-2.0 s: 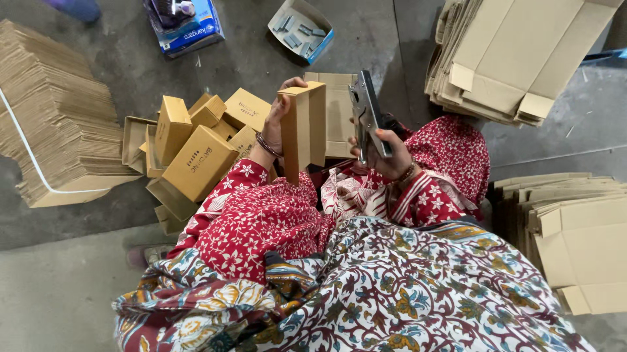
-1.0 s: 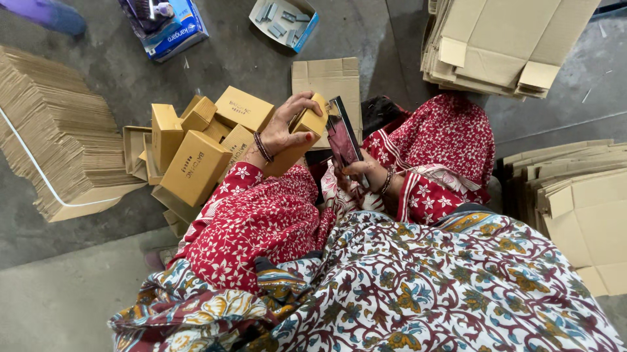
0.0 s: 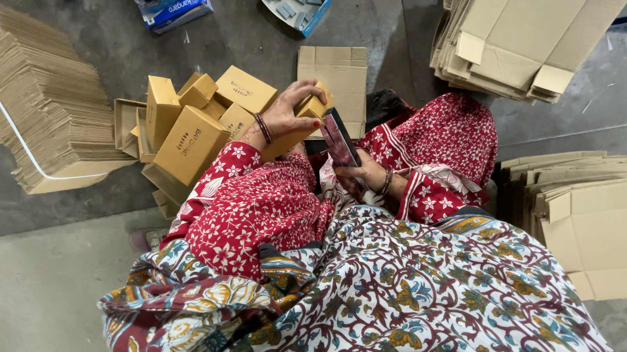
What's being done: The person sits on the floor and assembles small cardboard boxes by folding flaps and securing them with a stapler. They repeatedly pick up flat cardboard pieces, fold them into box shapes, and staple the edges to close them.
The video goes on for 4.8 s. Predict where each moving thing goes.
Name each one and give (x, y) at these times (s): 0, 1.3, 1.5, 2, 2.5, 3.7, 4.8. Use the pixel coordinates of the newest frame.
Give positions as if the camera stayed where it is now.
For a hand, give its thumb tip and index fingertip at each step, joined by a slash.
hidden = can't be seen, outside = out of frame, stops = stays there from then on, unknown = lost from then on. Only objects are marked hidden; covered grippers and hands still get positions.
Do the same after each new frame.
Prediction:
metal plier stapler: (340, 143) (337, 74) (337, 74) (337, 74) (337, 74) (368, 101) (364, 138)
yellow cardboard box: (297, 121) (330, 123) (336, 144) (332, 127) (320, 136) (291, 112) (305, 127)
left hand: (320, 127)/(322, 100) (316, 118)/(331, 78) (324, 129)/(357, 95) (321, 110)/(335, 92) (320, 98)/(327, 76) (257, 73)/(289, 64) (319, 138)/(329, 106)
right hand: (337, 173)/(336, 167) (364, 109)/(353, 97) (362, 122)/(342, 110) (368, 106)/(356, 83) (329, 95)/(332, 89) (378, 129)/(357, 120) (368, 174)/(351, 159)

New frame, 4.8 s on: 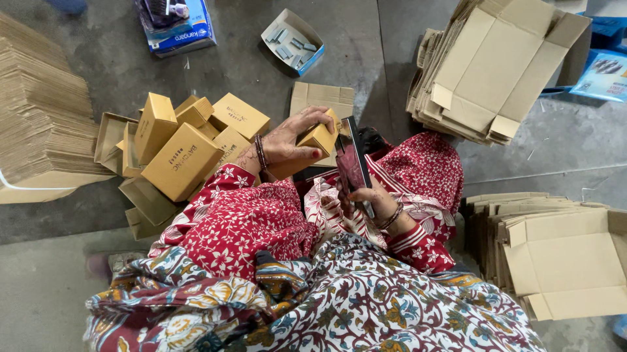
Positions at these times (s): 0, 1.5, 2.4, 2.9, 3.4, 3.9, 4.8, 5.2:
metal plier stapler: (354, 164) (374, 136) (357, 122) (358, 125) hidden hidden hidden hidden
yellow cardboard box: (306, 147) (139, 129) (138, 141) stops
yellow cardboard box blank: (322, 106) (322, 106) (322, 106) (289, 134) (317, 140) (305, 147) (274, 160) (262, 175)
left hand: (320, 156)/(329, 130) (183, 119)/(143, 94) (306, 138)/(294, 121) (298, 103)/(290, 78) (314, 118)/(315, 94) (305, 108)/(310, 90) (310, 110)/(327, 92) (304, 109)/(328, 115)
right hand: (357, 196)/(342, 182) (362, 148)/(354, 139) (337, 140)/(340, 136) (337, 140)/(348, 131) (376, 112)/(367, 104) (366, 119)/(368, 102) (338, 111)/(342, 109) (345, 105)/(336, 94)

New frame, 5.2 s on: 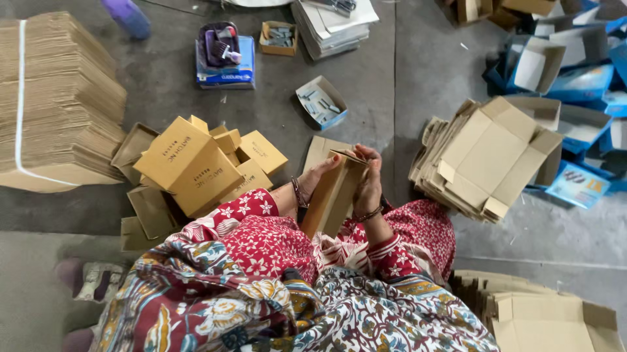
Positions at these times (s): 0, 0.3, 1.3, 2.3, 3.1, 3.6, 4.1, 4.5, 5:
metal plier stapler: hidden hidden (386, 215) (367, 218) (359, 210) (362, 187) (365, 166) stops
yellow cardboard box blank: (333, 194) (327, 187) (342, 185) (337, 193) (344, 161) (370, 158) (347, 206) (353, 199) (337, 201)
left hand: (334, 156)/(351, 167) (324, 145)/(341, 150) (343, 175)/(357, 162) (349, 205)/(360, 182) (345, 186)/(348, 149) (352, 181)/(342, 118) (351, 195)/(370, 166) (347, 181)/(360, 176) (335, 183)/(349, 163)
right hand: (371, 160)/(363, 150) (331, 197)/(347, 169) (395, 250)/(365, 228) (356, 256)/(341, 237) (351, 234)/(346, 214) (389, 173)/(373, 169) (383, 194)/(374, 188) (393, 197)/(384, 181) (352, 188)/(358, 179)

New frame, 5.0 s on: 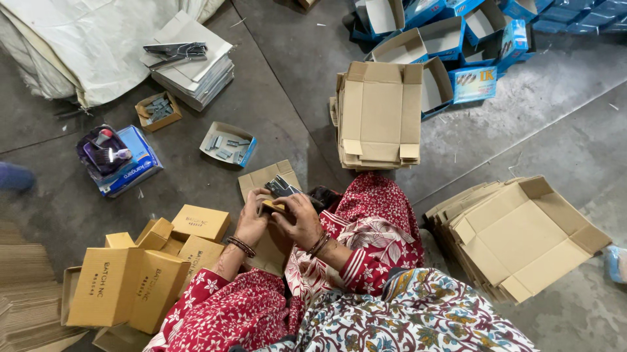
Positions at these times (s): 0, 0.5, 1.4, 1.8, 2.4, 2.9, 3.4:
metal plier stapler: (281, 188) (281, 188) (293, 209) (296, 213) (297, 228) (291, 241) (294, 238)
yellow cardboard box blank: (271, 235) (274, 236) (240, 222) (250, 224) (254, 227) (251, 235) (247, 237)
left hand: (267, 216)/(268, 192) (258, 198)/(282, 204) (228, 207)/(237, 195) (257, 218)/(256, 202) (273, 233)/(270, 212) (269, 228)/(265, 211) (268, 225)/(263, 208)
right hand: (277, 216)/(277, 205) (282, 197)/(279, 192) (310, 223)/(284, 221) (319, 232)/(295, 235) (306, 250)/(298, 248) (314, 272)/(287, 264) (304, 262)/(296, 260)

